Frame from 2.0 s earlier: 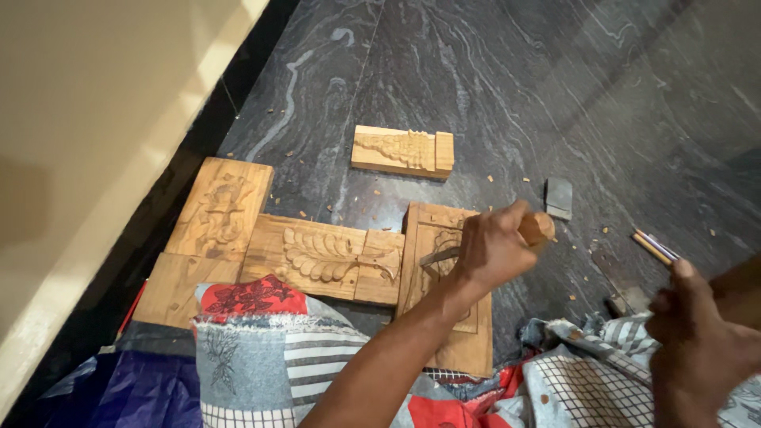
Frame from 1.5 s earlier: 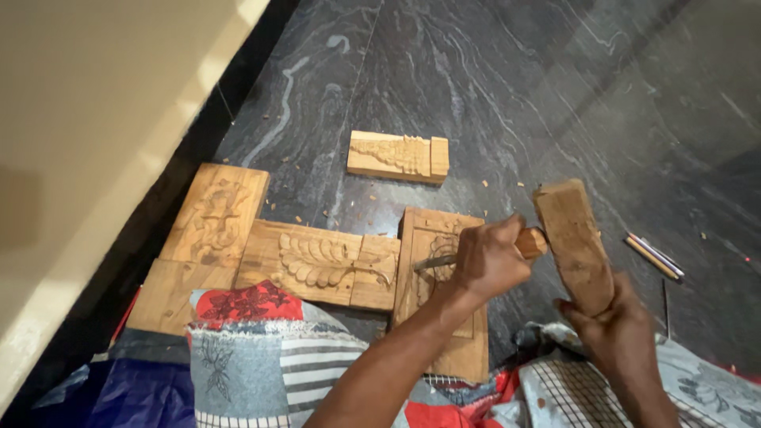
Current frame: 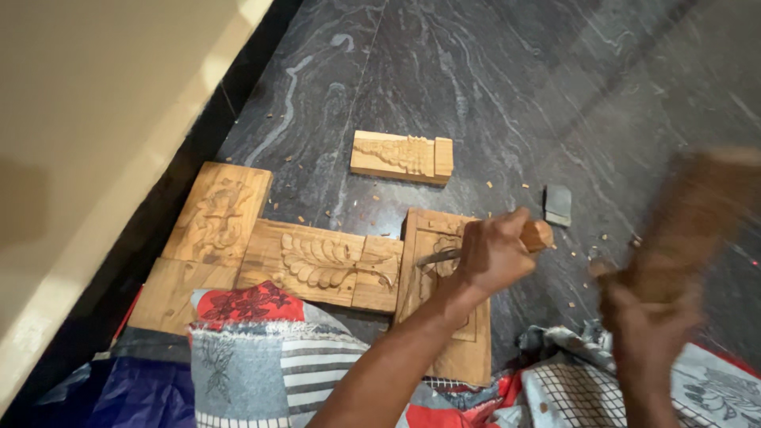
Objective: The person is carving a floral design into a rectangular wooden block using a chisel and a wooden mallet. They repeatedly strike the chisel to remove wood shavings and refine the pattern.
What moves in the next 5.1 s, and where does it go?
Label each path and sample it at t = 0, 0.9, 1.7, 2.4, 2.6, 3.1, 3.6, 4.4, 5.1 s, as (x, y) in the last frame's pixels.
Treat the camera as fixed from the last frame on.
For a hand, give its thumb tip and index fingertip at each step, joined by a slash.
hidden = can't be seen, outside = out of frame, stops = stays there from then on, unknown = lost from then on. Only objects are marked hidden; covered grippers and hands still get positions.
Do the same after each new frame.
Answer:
wooden-handled chisel: (533, 237) (528, 236) (533, 229) (525, 233) (527, 230) (523, 231) (535, 247) (525, 206) (526, 238)
wooden block mallet: (683, 235) (667, 258) (716, 239) (665, 258) (659, 257) (568, 230) (658, 249) (720, 270) (643, 245)
left hand: (523, 239)/(524, 228) (533, 236)/(518, 230) (528, 230)/(525, 219) (533, 231)/(521, 226) (532, 228)/(522, 224) (519, 227)/(518, 230) (543, 238)/(531, 238) (533, 207)/(519, 201) (534, 230)/(522, 228)
right hand: (598, 280)/(622, 281) (596, 300)/(627, 298) (611, 272)/(628, 271) (600, 305)/(637, 296) (594, 306)/(629, 295) (575, 275)/(601, 258) (585, 291)/(617, 288) (644, 267)/(664, 278) (583, 289)/(621, 274)

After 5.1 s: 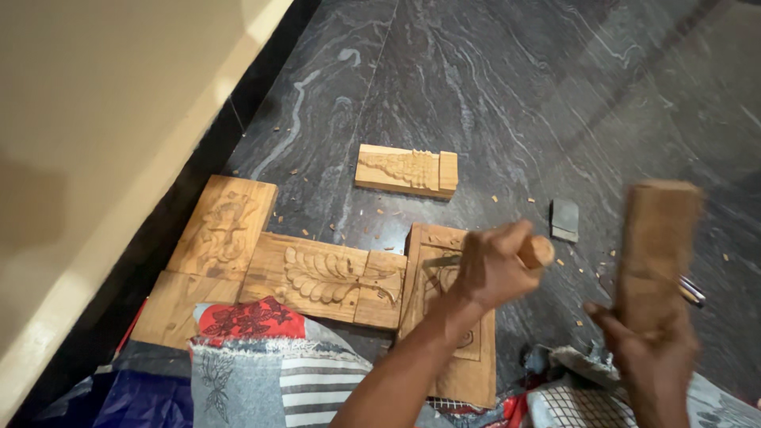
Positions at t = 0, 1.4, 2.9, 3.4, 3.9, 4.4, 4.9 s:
wooden-handled chisel: (534, 252) (531, 214) (533, 218) (520, 220) (463, 196) (440, 177) (443, 146)
wooden block mallet: (655, 259) (702, 263) (584, 229) (608, 253) (605, 284) (537, 289) (515, 297)
left hand: (542, 244)/(530, 242) (538, 215)/(523, 209) (532, 227)/(526, 215) (527, 217)/(520, 207) (480, 206)/(478, 189) (473, 188)/(462, 173) (485, 160)/(472, 145)
right hand: (594, 305)/(633, 289) (628, 307)/(671, 306) (573, 282)/(611, 265) (572, 305)/(617, 283) (559, 331)/(579, 331) (510, 342)/(527, 331) (489, 350)/(506, 324)

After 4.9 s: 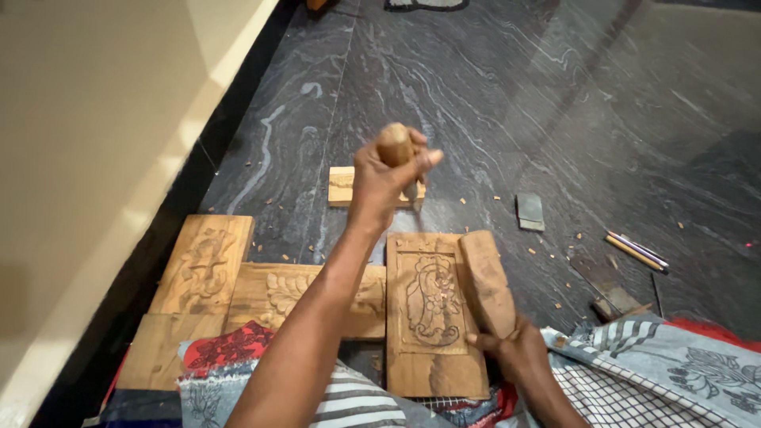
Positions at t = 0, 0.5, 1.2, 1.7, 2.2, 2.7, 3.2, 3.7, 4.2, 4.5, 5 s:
wooden-handled chisel: (396, 149) (407, 174) (442, 198) (415, 165) (411, 179) (413, 183) (410, 177) (422, 187) (416, 189) (407, 178) (421, 180)
wooden block mallet: (489, 285) (482, 288) (483, 287) (483, 287) (651, 61) (480, 142) (661, 236) (670, 232) (639, 90) (573, 118) (665, 124)
left hand: (436, 156)/(423, 144) (435, 181)/(427, 186) (456, 206)/(453, 204) (437, 174)/(432, 179) (433, 183)/(425, 189) (435, 184)/(429, 188) (444, 177)/(428, 190) (443, 195)/(439, 197) (437, 195)/(430, 200) (430, 184)/(428, 189) (440, 187)/(433, 191)
right hand: (470, 339)/(484, 313) (467, 343)/(488, 316) (468, 339)/(488, 313) (467, 341)/(485, 318) (559, 106)/(588, 119) (502, 206)/(522, 177) (579, 294)/(618, 288) (586, 294)/(622, 293) (579, 150)/(572, 149) (532, 215)/(583, 184) (585, 223)/(593, 190)

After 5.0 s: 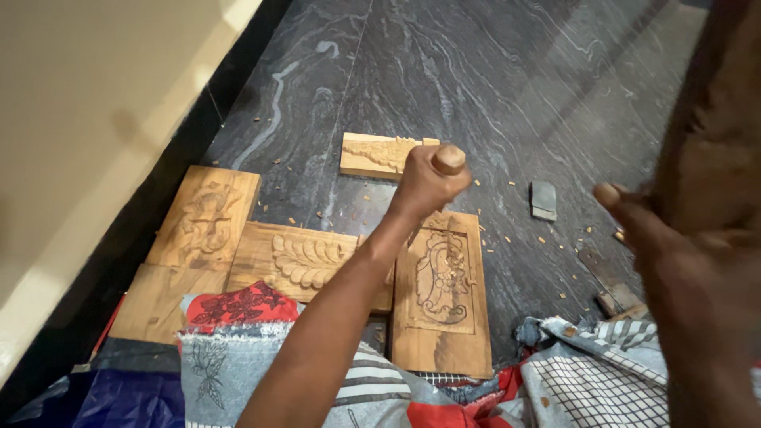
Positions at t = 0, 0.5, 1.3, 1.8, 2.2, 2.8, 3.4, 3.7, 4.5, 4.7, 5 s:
wooden-handled chisel: (447, 162) (432, 155) (446, 168) (441, 157) (455, 180) (449, 177) (449, 175) (450, 176) (461, 185) (452, 191) (438, 173)
wooden block mallet: (719, 125) (651, 129) (737, 207) (746, 248) (525, 109) (752, 219) (754, 273) (750, 281) (750, 136) (507, 159) (697, 141)
left hand: (466, 171)/(458, 175) (455, 166)/(450, 171) (469, 176)/(459, 181) (462, 174)/(459, 175) (476, 192)/(464, 195) (474, 181)/(466, 187) (474, 182)/(466, 188) (477, 182)/(467, 188) (478, 194)/(467, 195) (471, 196)/(466, 195) (458, 180)/(455, 183)
right hand: (617, 219)/(633, 186) (583, 228)/(652, 207) (651, 231)/(660, 258) (679, 252)/(690, 273) (548, 211)/(566, 191) (654, 261)/(679, 281) (662, 282)/(681, 300) (664, 270)/(684, 303) (558, 201)/(599, 175) (536, 230)/(568, 192) (599, 228)/(664, 205)

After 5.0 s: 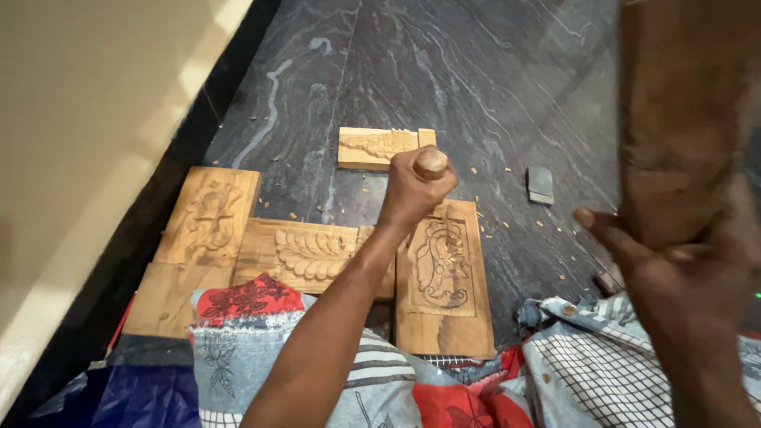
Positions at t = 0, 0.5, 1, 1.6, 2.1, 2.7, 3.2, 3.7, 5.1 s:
wooden-handled chisel: (429, 165) (433, 163) (427, 169) (437, 184) (426, 162) (438, 193) (428, 170) (444, 210) (434, 188)
wooden block mallet: (680, 119) (711, 142) (611, 127) (648, 96) (671, 142) (477, 173) (664, 177) (492, 188) (728, 143)
left hand: (449, 171)/(446, 174) (455, 173)/(450, 178) (448, 176)/(449, 176) (461, 189)/(454, 192) (448, 170)/(445, 175) (461, 200)/(452, 204) (453, 175)/(448, 183) (473, 206)/(465, 197) (461, 191)/(453, 201)
right hand: (586, 212)/(651, 185) (626, 223)/(636, 240) (557, 227)/(611, 197) (557, 168)/(576, 152) (590, 241)/(656, 218) (538, 223)/(549, 196) (594, 267)/(665, 262) (535, 253)/(558, 213) (623, 254)/(668, 242)

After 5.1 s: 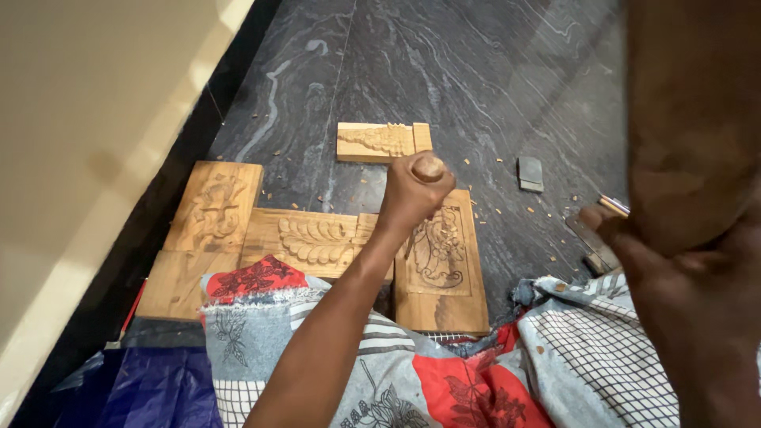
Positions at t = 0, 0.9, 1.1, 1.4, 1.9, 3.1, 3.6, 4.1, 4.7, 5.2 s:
wooden-handled chisel: (427, 171) (433, 181) (436, 189) (422, 168) (437, 196) (438, 198) (425, 178) (433, 212) (430, 202) (417, 183)
wooden block mallet: (694, 113) (710, 125) (507, 133) (570, 157) (665, 117) (519, 138) (689, 174) (483, 184) (691, 150) (687, 147)
left hand: (453, 174)/(445, 184) (457, 183)/(447, 191) (458, 193)/(452, 193) (444, 171)/(441, 176) (459, 196)/(450, 202) (463, 205)/(451, 204) (449, 182)/(442, 192) (456, 210)/(451, 201) (457, 202)/(451, 207) (442, 192)/(440, 196)
right hand: (602, 222)/(643, 210) (600, 208)/(657, 195) (527, 211)/(547, 166) (543, 243)/(587, 206) (573, 194)/(628, 178) (527, 226)/(553, 189) (610, 233)/(637, 248) (533, 251)/(548, 200) (606, 202)/(619, 203) (603, 229)/(636, 234)

